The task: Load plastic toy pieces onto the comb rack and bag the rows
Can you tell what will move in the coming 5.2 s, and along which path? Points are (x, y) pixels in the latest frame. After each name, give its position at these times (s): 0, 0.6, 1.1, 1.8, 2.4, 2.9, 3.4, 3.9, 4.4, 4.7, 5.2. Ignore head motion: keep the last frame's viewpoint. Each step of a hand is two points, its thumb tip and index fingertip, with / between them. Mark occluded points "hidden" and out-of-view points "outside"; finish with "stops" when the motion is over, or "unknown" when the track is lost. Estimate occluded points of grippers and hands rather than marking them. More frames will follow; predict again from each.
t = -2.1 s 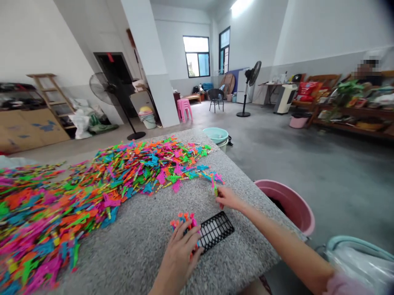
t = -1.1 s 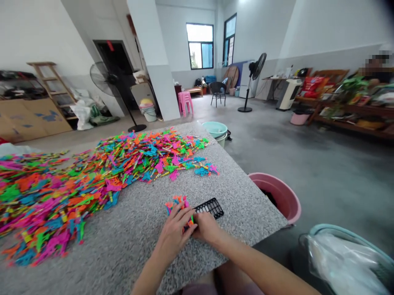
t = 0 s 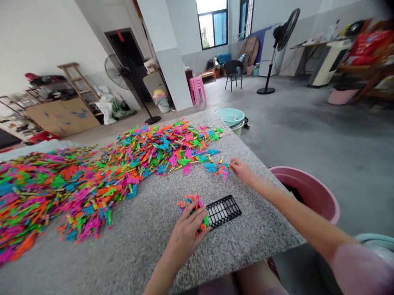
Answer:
pink and blue toy pieces: (225, 170) (219, 194) (214, 202) (202, 201) hidden hidden hidden hidden hidden hidden hidden
blue toy pieces: (211, 167) (211, 167) (211, 167) (211, 167) (209, 167) (215, 212) (209, 218) (203, 213) (203, 213) hidden hidden
orange and blue toy pieces: (220, 170) (220, 170) (220, 170) (220, 170) (220, 170) (220, 170) (220, 170) (219, 168) (216, 192) (204, 197) (198, 198)
left hand: (206, 226)/(209, 212) (207, 225)/(209, 213) (208, 223)/(209, 213) (207, 224)/(211, 208) (202, 226)/(209, 216) (209, 223)/(210, 220) (213, 224)/(214, 206) (204, 222)/(207, 213) (203, 221)/(206, 210) (204, 220)/(205, 211) (201, 223)/(203, 214)
right hand: (230, 170)/(226, 171) (213, 203)/(213, 201) (208, 206)/(206, 205) (204, 208)/(201, 204) (211, 161)/(210, 163) (213, 223)/(215, 223) (212, 221)/(208, 219) (224, 162)/(222, 164) (206, 201)/(205, 198) (204, 203)/(199, 200) (201, 201)/(197, 199)

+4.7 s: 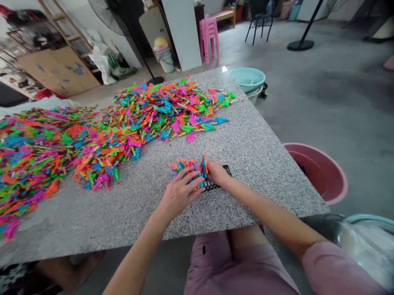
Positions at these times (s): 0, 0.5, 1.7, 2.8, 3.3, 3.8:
green and teal toy pieces: (209, 127) (209, 127) (225, 147) (205, 179) (204, 182) hidden
right hand: (204, 172)/(200, 169) (202, 170)/(197, 167) (227, 150)/(229, 148) (206, 185)/(207, 178) (216, 166)/(214, 158) unknown

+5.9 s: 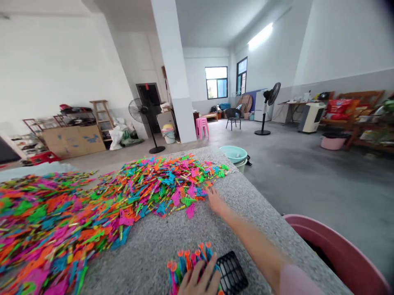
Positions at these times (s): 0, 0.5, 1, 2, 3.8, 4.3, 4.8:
blue and magenta toy pieces: (202, 193) (220, 229) (223, 226) (245, 277) hidden hidden hidden
green toy pieces: hidden hidden hidden hidden (211, 216) (213, 236) (218, 250)
left hand: (217, 285)/(217, 273) (219, 291)/(222, 272) (219, 293)/(221, 273) outside/(225, 273) unknown
right hand: (211, 200)/(206, 190) (230, 232)/(222, 228) unknown

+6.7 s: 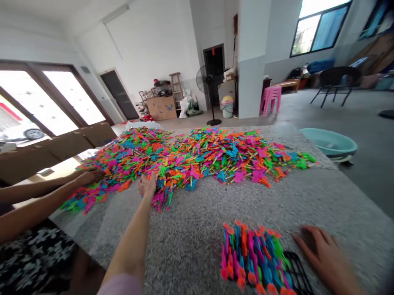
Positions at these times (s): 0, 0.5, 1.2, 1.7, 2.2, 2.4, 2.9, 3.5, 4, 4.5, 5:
black plastic comb rack: (271, 270) (271, 270) (271, 270) (262, 266) outside outside outside stops
green toy pieces: (279, 252) (279, 252) (279, 252) (279, 252) outside outside outside outside outside hidden hidden
heap of colorful toy pieces: (165, 190) (166, 185) (218, 208) (220, 207) (243, 199) (247, 200) (248, 199) (246, 196) (264, 203) stops
green and blue toy pieces: hidden hidden hidden hidden hidden hidden hidden hidden hidden (328, 260) outside
left hand: (157, 174)/(152, 174) (162, 169)/(160, 167) (219, 181)/(215, 175) (210, 218)/(204, 200) (245, 225)/(237, 202) (258, 223)/(242, 200) (208, 232)/(215, 218) (195, 198)/(191, 193) (253, 243)/(249, 226) outside outside

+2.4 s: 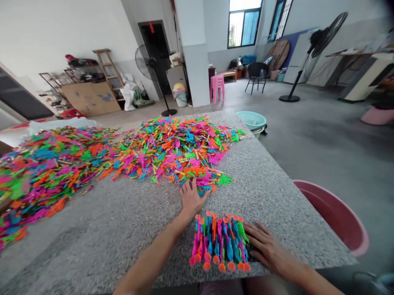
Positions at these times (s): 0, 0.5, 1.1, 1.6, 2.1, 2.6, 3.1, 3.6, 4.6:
black plastic comb rack: (230, 248) (222, 237) stops
green toy pieces: (243, 235) (230, 230) (230, 230) (230, 230) hidden hidden hidden hidden hidden
heap of colorful toy pieces: (200, 176) (199, 175) (199, 174) (211, 175) stops
green and blue toy pieces: hidden hidden hidden hidden (242, 192) (250, 209) (253, 232) (227, 236) (223, 225)
left hand: (209, 190)/(196, 177) (166, 209)/(173, 198) (156, 191)/(150, 188) (200, 201)/(199, 192) (232, 250)/(237, 234) (236, 244)/(232, 225) (233, 244)/(230, 233) (231, 247)/(238, 227) (231, 244)/(228, 237)
right hand: (250, 252)/(237, 233) (196, 191)/(188, 179) (199, 185)/(190, 176) (227, 209)/(218, 205) (241, 203)/(243, 197) (244, 217)/(246, 219) (236, 240)/(235, 239) (226, 242)/(220, 234) (245, 176)/(243, 180)

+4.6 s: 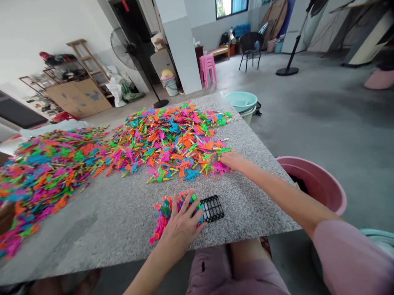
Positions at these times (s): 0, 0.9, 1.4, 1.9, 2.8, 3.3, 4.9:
magenta toy pieces: (220, 168) (202, 202) hidden hidden hidden hidden hidden
pink and green toy pieces: hidden (234, 165) (230, 160) (234, 196) hidden hidden hidden
right hand: (226, 160)/(225, 164) (199, 200)/(196, 202) (229, 158)/(223, 158) (226, 204)/(228, 194) (227, 174)/(218, 163) (231, 170)/(229, 172) (230, 166)/(223, 164)

